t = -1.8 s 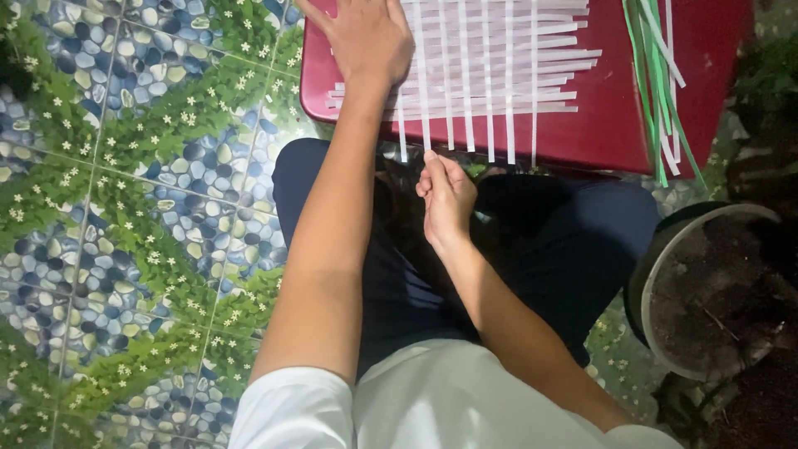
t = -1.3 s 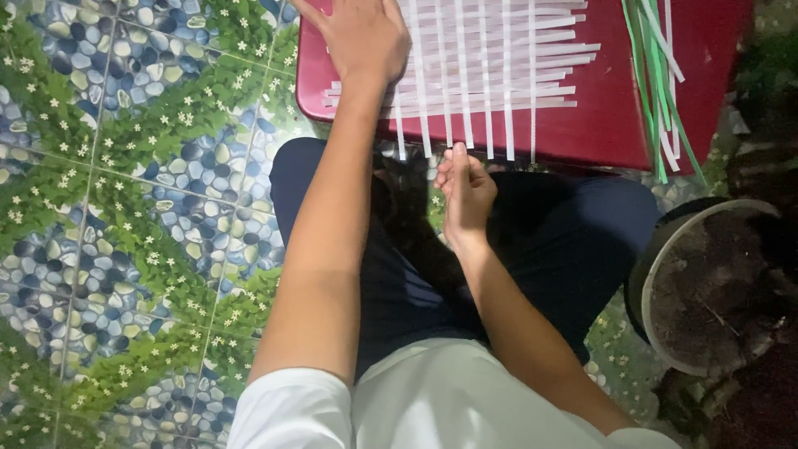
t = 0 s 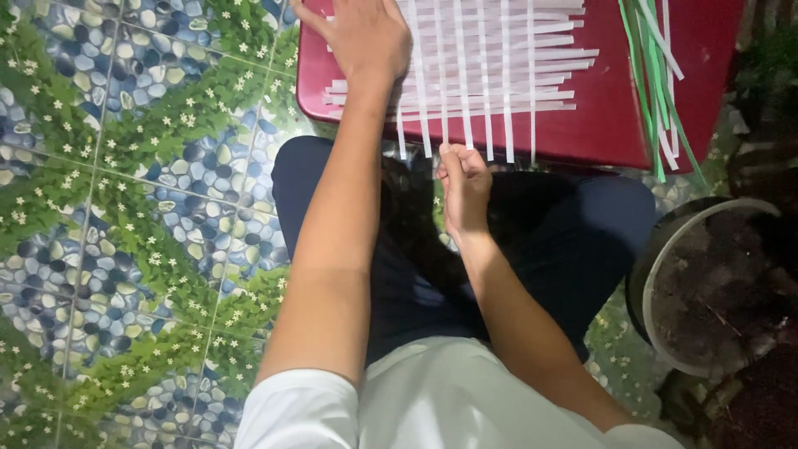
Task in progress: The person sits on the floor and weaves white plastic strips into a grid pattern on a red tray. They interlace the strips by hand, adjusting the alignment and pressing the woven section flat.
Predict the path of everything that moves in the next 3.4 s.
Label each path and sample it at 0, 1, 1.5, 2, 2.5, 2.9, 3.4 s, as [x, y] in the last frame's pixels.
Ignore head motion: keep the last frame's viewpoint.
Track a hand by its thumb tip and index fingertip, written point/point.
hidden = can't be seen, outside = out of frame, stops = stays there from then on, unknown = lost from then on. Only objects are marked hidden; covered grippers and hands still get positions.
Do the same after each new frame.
woven white strip mat: [459, 45] [468, 35] [471, 36] [471, 29] [468, 35] stops
right hand: [445, 148]/[442, 150] [445, 150]/[443, 154] [447, 150]/[445, 157] [456, 150]/[449, 155] [479, 138]/[464, 143] [475, 140]/[472, 158] [472, 150]/[474, 167]

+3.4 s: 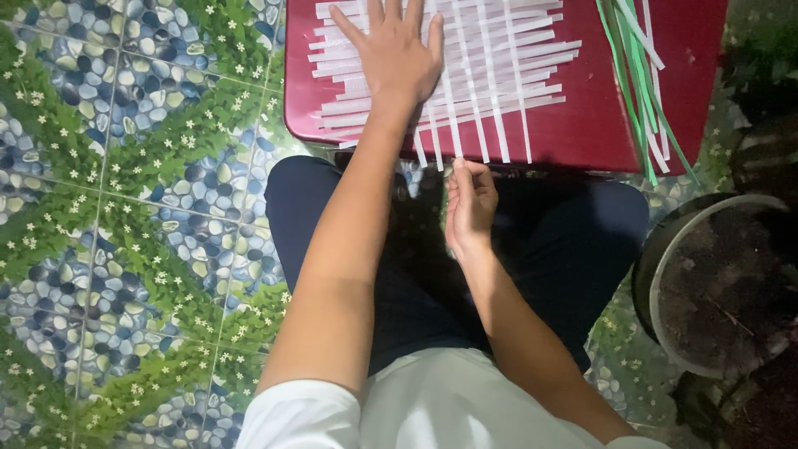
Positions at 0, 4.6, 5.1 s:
right hand: [458, 162]/[460, 178] [488, 155]/[471, 169] [486, 157]/[496, 147]

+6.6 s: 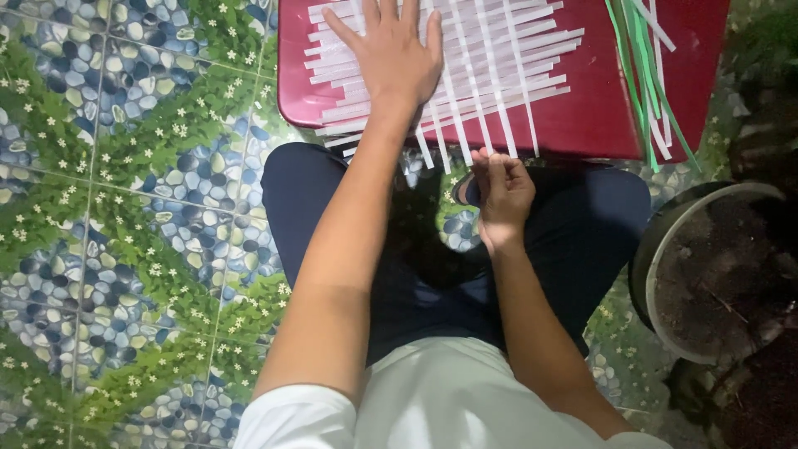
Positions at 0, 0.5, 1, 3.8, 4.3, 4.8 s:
right hand: [493, 157]/[488, 160] [484, 150]/[468, 155] [469, 154]/[457, 159] [410, 167]/[402, 171] [411, 174]/[406, 176] [422, 175]/[410, 174]

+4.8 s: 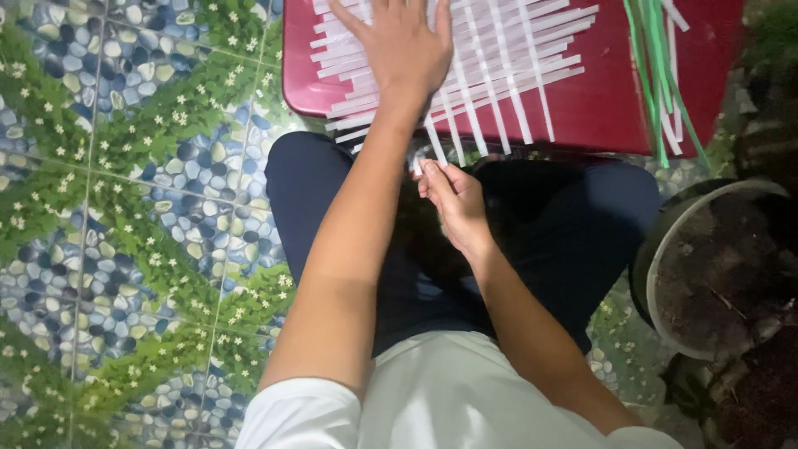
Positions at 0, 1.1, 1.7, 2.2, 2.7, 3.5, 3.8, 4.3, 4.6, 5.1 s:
woven white strip mat: [453, 37] [442, 66] [444, 65] [444, 66] [429, 59] [427, 72] [428, 73] [409, 21] [410, 8] [428, 13]
single white plastic strip: [670, 6] hidden hidden outside outside [533, 76] [516, 55] outside outside outside
left hand: outside [402, 57]/[384, 27] [384, 44]/outside [381, 51]/outside [365, 57]/[320, 16] [384, 107]/[320, 88] [390, 118]/[325, 108] [396, 113]/[383, 150] [414, 102]/[408, 131] [419, 11]/outside
right hand: [427, 167]/[415, 166] [482, 182]/[479, 168] [572, 150]/[563, 145] outside unknown

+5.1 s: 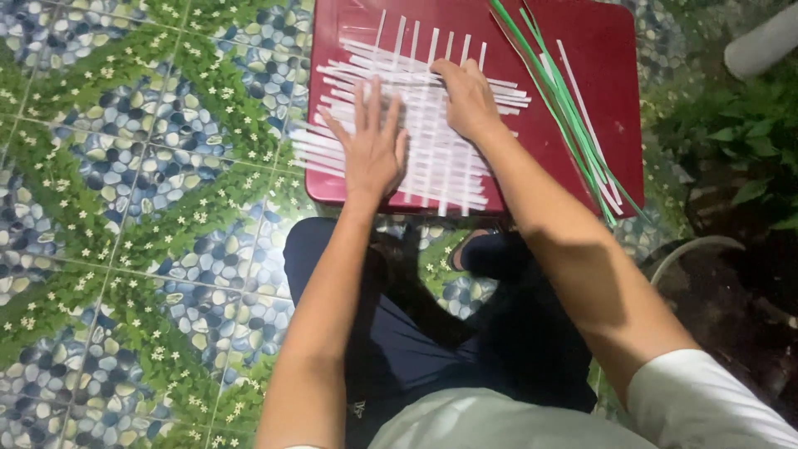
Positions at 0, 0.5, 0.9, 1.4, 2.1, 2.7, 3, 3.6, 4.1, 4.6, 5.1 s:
woven white strip mat: [414, 127] [416, 121] [417, 120] [416, 119] [418, 119] [420, 121] [420, 121] [418, 123] [419, 122] [420, 136] [422, 141]
single white plastic strip: [430, 75] [415, 59] [408, 56] [404, 61] [408, 70] [412, 69] [415, 69] [416, 68] [432, 68] [540, 56] [564, 91]
left hand: [407, 127]/[398, 85] [441, 137]/[419, 99] [437, 137]/[416, 101] [436, 135]/[413, 101] [435, 136]/[413, 100] [437, 137]/[415, 101] [437, 138]/[417, 101] [437, 138]/[416, 101] [439, 140]/[419, 105] [442, 137]/[411, 109] [475, 106]/[457, 71]
right hand: [452, 93]/[432, 71] [432, 68]/[414, 51] [430, 65]/[410, 49] [422, 70]/[404, 57] [423, 69]/[403, 57] [421, 63]/[401, 50] [424, 69]/[406, 52] [421, 69]/[412, 48] [436, 68]/[443, 40] [544, 58]/[536, 63] [568, 88]/[563, 88]

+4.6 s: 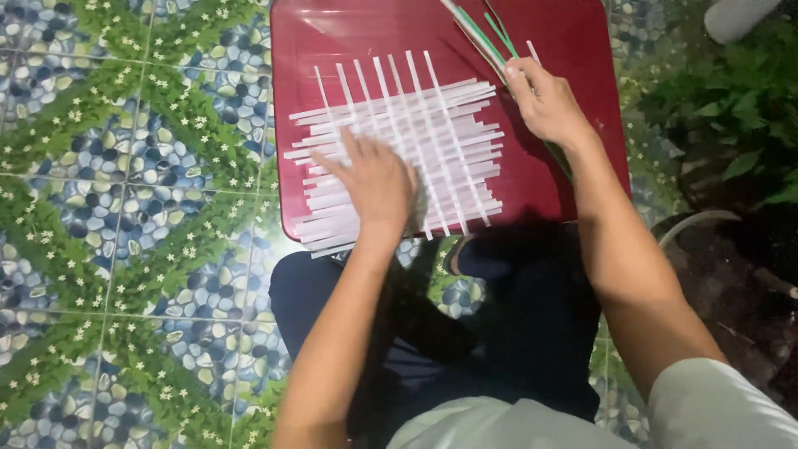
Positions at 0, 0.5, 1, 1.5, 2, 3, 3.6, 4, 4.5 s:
single white plastic strip: [509, 69] [539, 97] [534, 92] [521, 81] [516, 63] [500, 54] [483, 53] [474, 60] [468, 60]
left hand: [416, 162]/[381, 136] [448, 124]/[425, 88] [451, 115]/[428, 82] [445, 121]/[427, 87] [445, 122]/[426, 85] [444, 121]/[425, 85] [443, 120]/[424, 85] [421, 115]/[379, 84] [426, 116]/[379, 88]
right hand: [512, 72]/[506, 74] [543, 94]/[538, 94] [531, 89]/[528, 92] [494, 74]/[489, 74] [492, 48]/[477, 50] [462, 53]/[450, 55] [444, 55]/[440, 61] [439, 60]/[436, 63] [435, 60]/[431, 64]

